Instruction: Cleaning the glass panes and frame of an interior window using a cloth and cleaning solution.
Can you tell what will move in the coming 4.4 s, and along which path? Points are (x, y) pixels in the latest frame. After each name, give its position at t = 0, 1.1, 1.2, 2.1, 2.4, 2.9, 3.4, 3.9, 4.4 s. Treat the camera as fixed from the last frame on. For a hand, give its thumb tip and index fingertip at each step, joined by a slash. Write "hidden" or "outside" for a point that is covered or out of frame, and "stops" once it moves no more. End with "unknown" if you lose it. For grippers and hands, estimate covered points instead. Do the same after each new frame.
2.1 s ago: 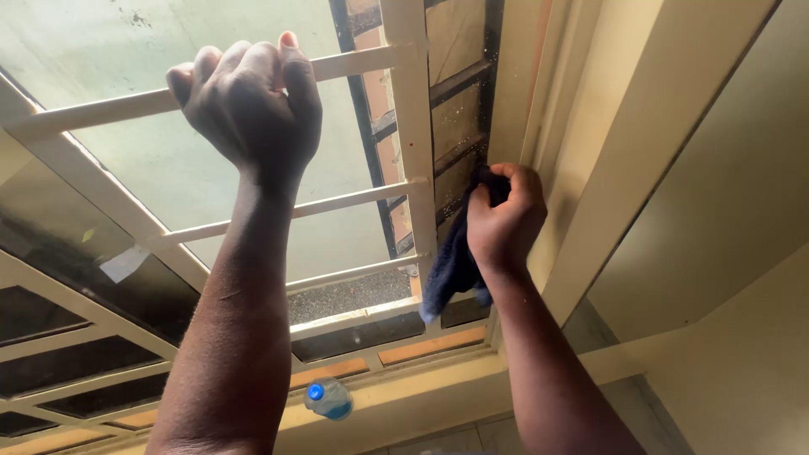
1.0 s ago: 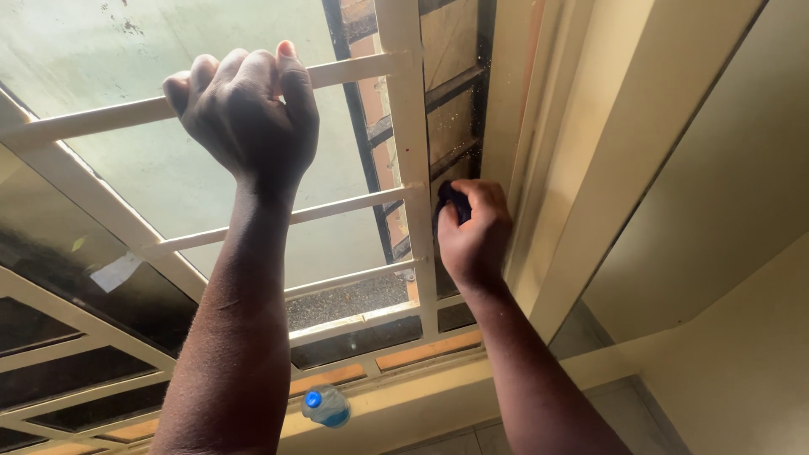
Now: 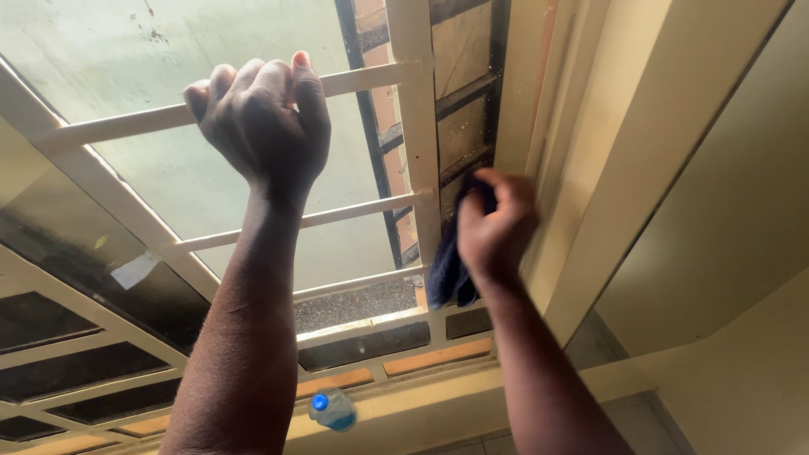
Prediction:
dark blue cloth: (455, 246) (461, 263) (458, 261) (431, 273) (446, 271) (464, 259) (470, 259) (464, 263) (492, 247)
left hand: (285, 60)/(296, 90) (399, 190)/(395, 190) (438, 216)/(429, 204) (426, 211)/(434, 200) (440, 218)/(446, 211) (460, 194)/(463, 191) (474, 195)/(472, 196) (474, 201)/(472, 204) (407, 148)/(412, 158)
right hand: (481, 189)/(483, 175) (494, 216)/(492, 196) (489, 220)/(490, 195) (465, 234)/(434, 234) (486, 236)/(457, 227) (504, 218)/(468, 213) (519, 206)/(467, 204) (495, 233)/(457, 222) (513, 223)/(503, 216)

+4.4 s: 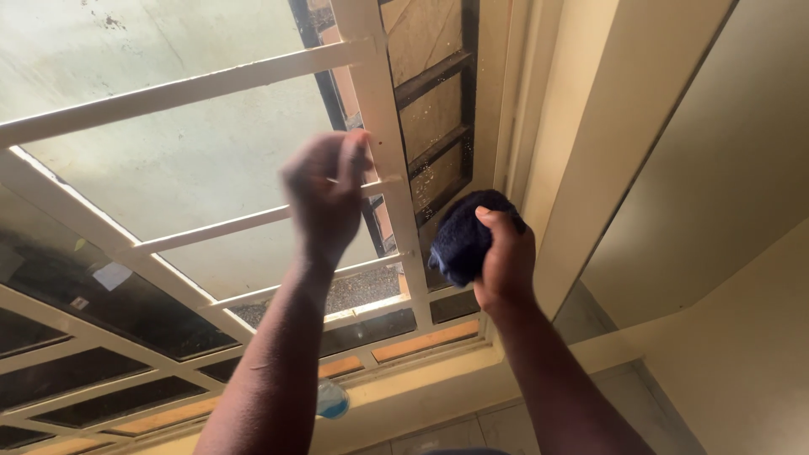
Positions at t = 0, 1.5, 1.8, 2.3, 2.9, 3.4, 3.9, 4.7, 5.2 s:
dark blue cloth: (466, 236) (423, 226) (424, 233) (443, 234) (462, 202) (473, 198) (473, 202) (472, 226) (461, 229)
left hand: (368, 139)/(375, 149) (359, 113)/(376, 147) (364, 118)/(379, 148) (363, 117)/(379, 148) (389, 137)/(390, 161) (390, 141)/(389, 166) (392, 142)/(388, 166) (391, 140)/(390, 165) (388, 136)/(385, 163)
right hand: (486, 212)/(477, 205) (423, 222)/(428, 199) (422, 229)/(424, 209) (445, 227)/(448, 212) (460, 192)/(462, 180) (474, 193)/(481, 173) (471, 190)/(482, 174) (473, 219)/(482, 203) (458, 226)/(465, 207)

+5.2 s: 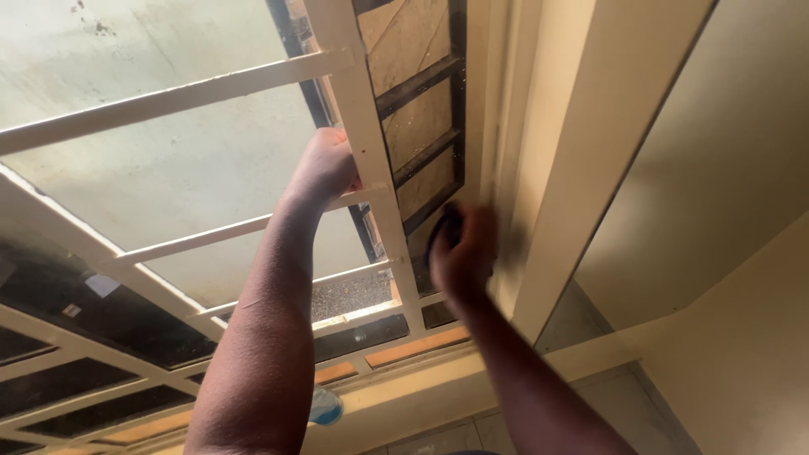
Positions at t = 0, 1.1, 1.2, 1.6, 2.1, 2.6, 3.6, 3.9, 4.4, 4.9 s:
dark blue cloth: (449, 229) (426, 218) (423, 199) (413, 212) (411, 193) (409, 185) (402, 206) (404, 155) (398, 167) (395, 188)
left hand: (374, 135)/(371, 162) (372, 136)/(371, 163) (373, 137)/(374, 162) (372, 137)/(375, 163) (371, 134)/(376, 162) (364, 145)/(368, 163) (359, 133)/(365, 157) (353, 118)/(367, 146) stops
right hand: (446, 225)/(453, 206) (429, 204)/(433, 179) (433, 176)/(436, 149) (419, 199)/(424, 168) (414, 186)/(418, 152) (411, 176)/(413, 148) (406, 202)/(407, 165) (412, 143)/(417, 105) (404, 161)/(405, 123) (391, 184)/(398, 147)

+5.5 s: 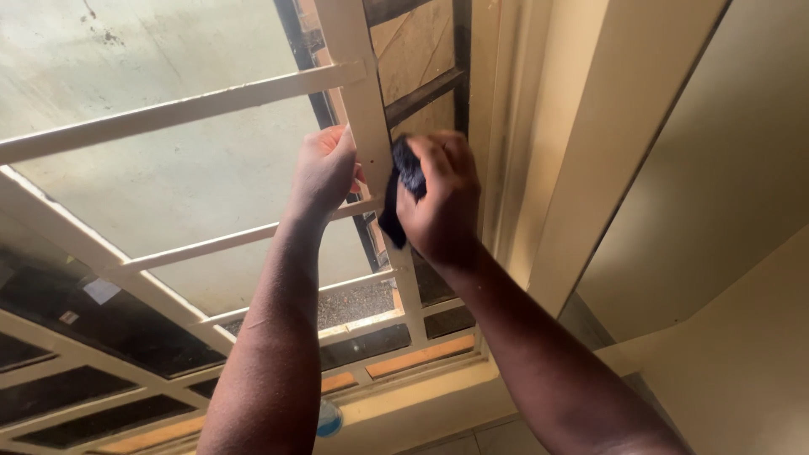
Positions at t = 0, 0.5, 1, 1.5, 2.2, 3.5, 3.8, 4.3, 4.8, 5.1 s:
dark blue cloth: (402, 181) (404, 156) (394, 148) (461, 127) (454, 206) (416, 245) (416, 229) (413, 234) (414, 242) (415, 230)
right hand: (407, 171)/(411, 139) (411, 143)/(417, 107) (406, 138)/(399, 97) (472, 106)/(480, 62) (461, 187)/(472, 165) (418, 238)/(420, 215) (424, 214)/(429, 195) (418, 217)/(420, 199) (411, 235)/(415, 215) (420, 213)/(426, 199)

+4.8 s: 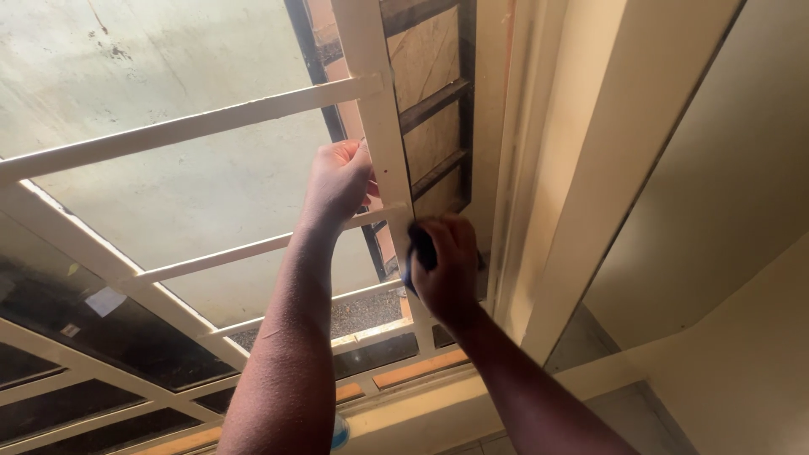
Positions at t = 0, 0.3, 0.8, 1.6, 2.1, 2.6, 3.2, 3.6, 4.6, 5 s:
dark blue cloth: (420, 250) (421, 239) (422, 259) (425, 254) (423, 253) (427, 259) (443, 236) (453, 244) (444, 227) (453, 262)
right hand: (417, 244)/(421, 224) (425, 222)/(431, 208) (425, 250)/(428, 233) (426, 236)/(432, 225) (429, 239)/(431, 223) (426, 248)/(426, 233) (448, 225)/(451, 207) (455, 230)/(461, 218) (450, 211)/(454, 202) (465, 239)/(472, 223)

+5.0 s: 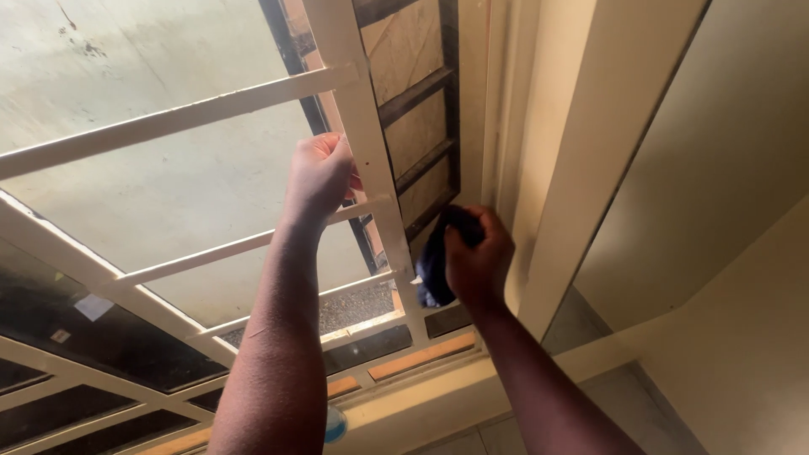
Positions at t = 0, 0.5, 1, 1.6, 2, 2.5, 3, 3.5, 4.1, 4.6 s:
dark blue cloth: (440, 253) (450, 257) (453, 259) (424, 279) (432, 273) (477, 200) (437, 233) (448, 233) (436, 235) (434, 247)
left hand: (354, 130)/(367, 163) (329, 122)/(342, 144) (429, 240)/(423, 216) (420, 197)/(419, 203) (427, 201)/(415, 202) (329, 141)/(339, 144) (373, 166)/(373, 191) (378, 166)/(377, 195) (376, 163)/(380, 187) (377, 163)/(374, 191)
right hand: (451, 229)/(458, 213) (472, 225)/(471, 212) (484, 225)/(462, 212) (479, 229)/(418, 237) (455, 238)/(422, 227) (479, 188)/(496, 179) (422, 240)/(429, 224) (433, 244)/(442, 224) (426, 243)/(434, 224) (423, 257)/(425, 238)

